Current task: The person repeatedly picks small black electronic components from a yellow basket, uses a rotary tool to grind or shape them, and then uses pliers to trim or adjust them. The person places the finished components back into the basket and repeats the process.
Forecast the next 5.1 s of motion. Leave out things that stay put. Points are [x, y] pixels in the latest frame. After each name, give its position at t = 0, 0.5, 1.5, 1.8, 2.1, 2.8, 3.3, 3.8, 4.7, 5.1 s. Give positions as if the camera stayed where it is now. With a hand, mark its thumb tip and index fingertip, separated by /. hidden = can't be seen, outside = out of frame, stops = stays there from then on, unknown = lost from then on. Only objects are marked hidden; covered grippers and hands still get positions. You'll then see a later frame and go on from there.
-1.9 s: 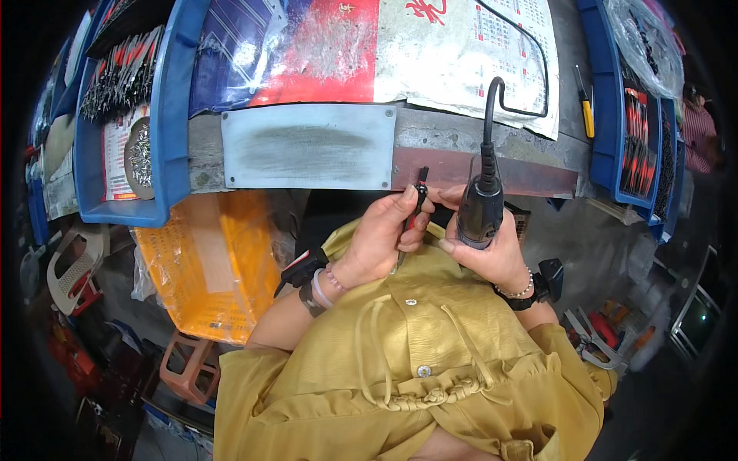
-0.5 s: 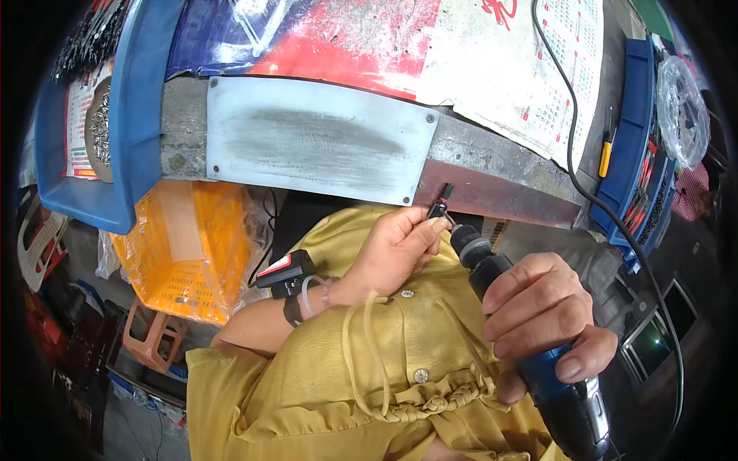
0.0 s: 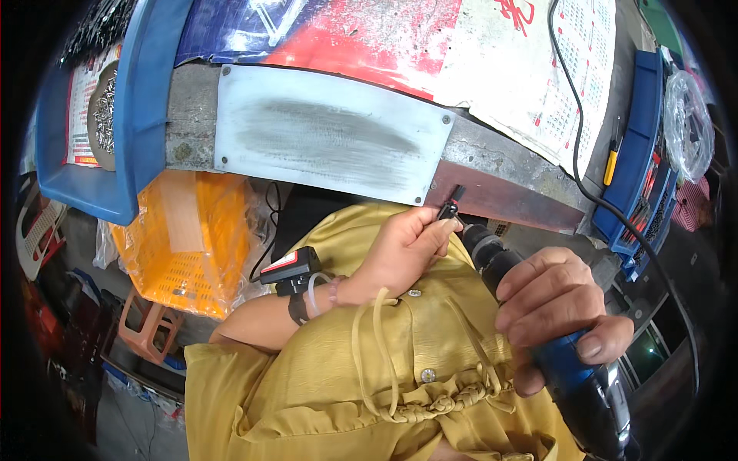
blue and black electric screwdriver: [556, 340] [540, 345] [567, 350] [564, 339] [554, 341] [559, 328] [542, 126] stops
yellow-handled screwdriver: [612, 158] [612, 158] [612, 158] [612, 158] [612, 158] [612, 158] [612, 158] [612, 158] [610, 145] [515, 258]
black and red drawing compass: [443, 218] [443, 221] [441, 216] [440, 216] [440, 217] [439, 217] [432, 238] [450, 216] [454, 207] [417, 199]
left hand: [450, 225]/[461, 228] [451, 227]/[452, 244] [450, 224]/[457, 232] [452, 226]/[456, 234] [452, 226]/[456, 235] [452, 225]/[454, 237] [437, 246]/[453, 231] [457, 219]/[462, 211] [462, 210]/[467, 207] [428, 202]/[442, 193]
right hand: [500, 391]/[586, 350] [483, 382]/[551, 347] [517, 398]/[598, 348] [515, 389]/[593, 338] [505, 381]/[565, 341] [519, 382]/[575, 326] [506, 137]/[552, 111] [424, 266]/[420, 260] [609, 153]/[611, 151] [506, 258]/[517, 227]

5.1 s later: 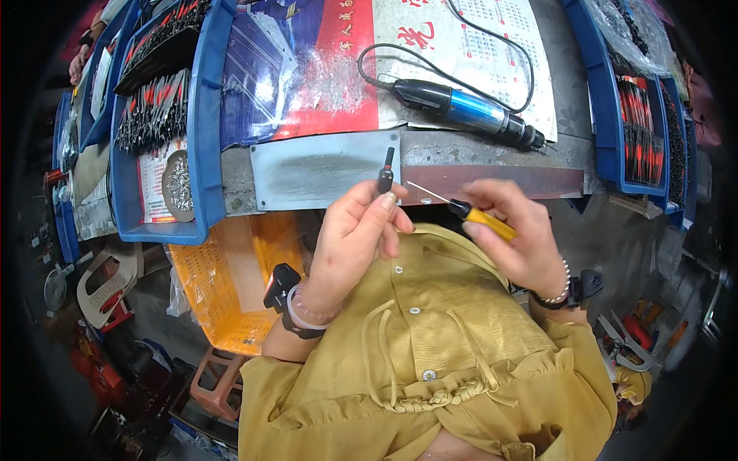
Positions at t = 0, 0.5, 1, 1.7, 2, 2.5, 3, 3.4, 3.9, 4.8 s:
yellow-handled screwdriver: [473, 214] [438, 226] [443, 226] [435, 223] [437, 223] [438, 230] [425, 230] [435, 228] [435, 236] [423, 226]
black and red drawing compass: [383, 196] [365, 204] [373, 207] [371, 203] [370, 202] [369, 204] stops
left hand: [388, 194]/[405, 188] [376, 205]/[388, 202] [380, 212]/[376, 196] [378, 205]/[373, 198] [377, 205]/[370, 197] [381, 204]/[388, 199] [377, 212]/[387, 209] [375, 209]/[384, 211] [376, 212]/[382, 210] [381, 207]/[375, 207]
right hand: [476, 222]/[469, 191] [447, 241]/[432, 211] [439, 238]/[432, 205] [440, 242]/[410, 209] [421, 230]/[411, 206] [435, 247]/[424, 212] [439, 249]/[424, 220] [437, 239]/[423, 207] [437, 248]/[427, 216] [425, 243]/[408, 217]

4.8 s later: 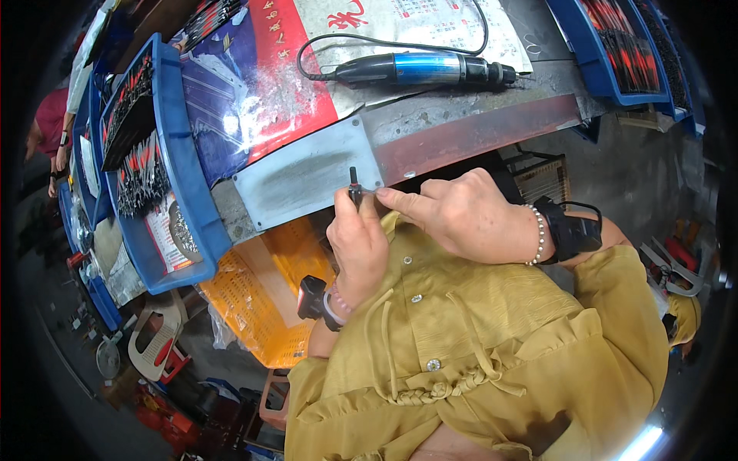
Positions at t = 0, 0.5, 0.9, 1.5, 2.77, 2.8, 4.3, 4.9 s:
yellow-handled screwdriver: [407, 203] [404, 200] [541, 51] [544, 38] stops
black and red drawing compass: [355, 199] [357, 200] [366, 209] [396, 210] [391, 225] [391, 225] [355, 233] [352, 277]
left hand: [367, 195]/[363, 196] [365, 197]/[359, 189] [369, 201]/[384, 185] [391, 207]/[397, 196] [385, 229]/[390, 215] [384, 230]/[390, 215] [367, 237]/[358, 217] [364, 268]/[356, 255]
right hand: [419, 219]/[392, 197] [405, 206]/[388, 201] [543, 62]/[539, 34] [402, 235]/[409, 241] [388, 253]/[401, 261] [388, 254]/[402, 262] [386, 210]/[374, 195] [358, 244]/[363, 248]

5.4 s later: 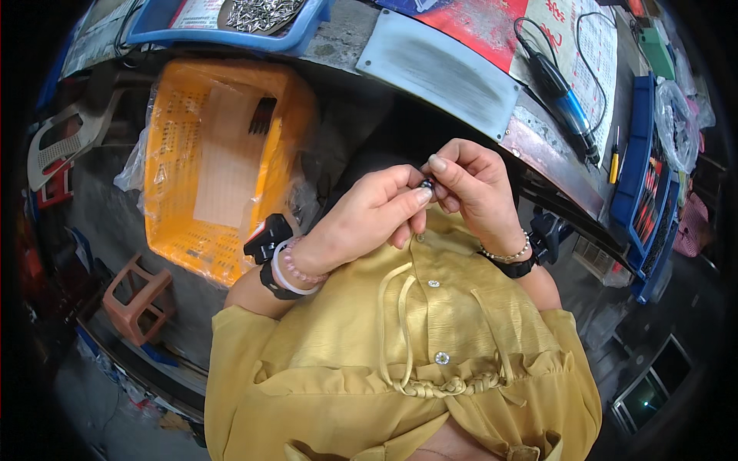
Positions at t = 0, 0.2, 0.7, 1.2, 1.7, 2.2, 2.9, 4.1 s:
black and red drawing compass: [422, 190] [413, 186] [402, 173] [367, 178] [354, 168] [275, 144] [288, 145] [233, 129]
left hand: [428, 190]/[439, 198] [416, 189]/[428, 199] [402, 172]/[424, 174] [366, 150]/[394, 151] [355, 147]/[381, 154] [261, 131]/[279, 117] [279, 131]/[291, 112] [230, 118]/[237, 114]
right hand: [435, 160]/[434, 175] [425, 162]/[427, 177] [412, 134]/[413, 151] [397, 124]/[389, 118] [389, 125]/[380, 121] [471, 91]/[465, 82] [336, 177]/[333, 167] [485, 93]/[483, 95]

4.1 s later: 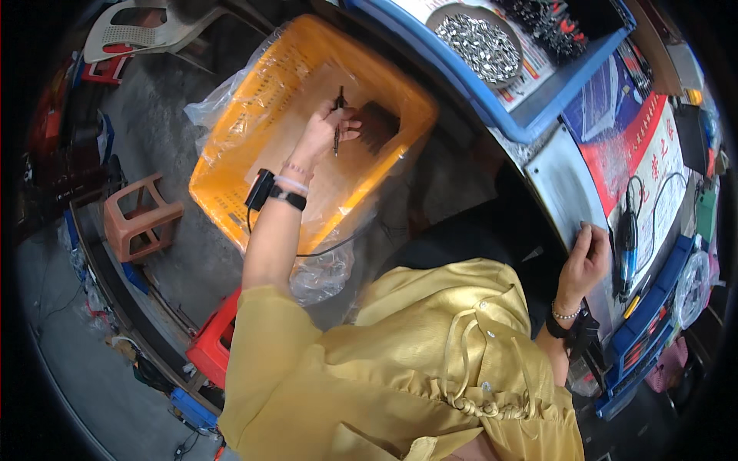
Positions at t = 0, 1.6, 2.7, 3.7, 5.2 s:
left hand: [341, 108]/[348, 107] [359, 102]/[357, 104] [331, 89]/[328, 76] [351, 114]/[346, 117] [616, 222]/[621, 219]
right hand: [586, 228]/[584, 227] [573, 229]/[576, 238] [574, 231]/[576, 239] [572, 227]/[575, 233] [601, 279]/[602, 278]

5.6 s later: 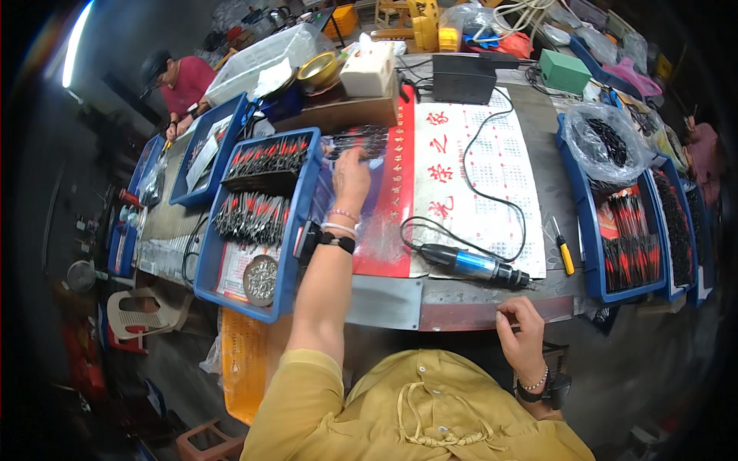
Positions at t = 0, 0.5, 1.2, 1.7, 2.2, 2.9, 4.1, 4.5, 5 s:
blue and black electric screwdriver: [473, 264] [473, 264] [472, 265] [484, 263] [512, 332] [476, 338] [434, 327] [419, 330] [402, 329]
black and red drawing compass: hidden hidden [371, 209] [403, 350] [436, 354] [433, 347] [440, 338] stops
left hand: [363, 162]/[363, 153] [360, 163]/[359, 153] [374, 207]/[371, 204] [409, 345]/[416, 339] [434, 331]/[456, 340] [429, 326]/[448, 340] [443, 340]/[455, 341] [444, 339]/[455, 341] [445, 337]/[450, 347]
right hand: [501, 315]/[503, 311] [556, 269]/[560, 261] [494, 282]/[499, 261] [489, 282]/[500, 238] [489, 347]/[499, 314] [447, 361]/[455, 327] [452, 378]/[477, 331] [429, 381]/[451, 341] [421, 380]/[426, 340]

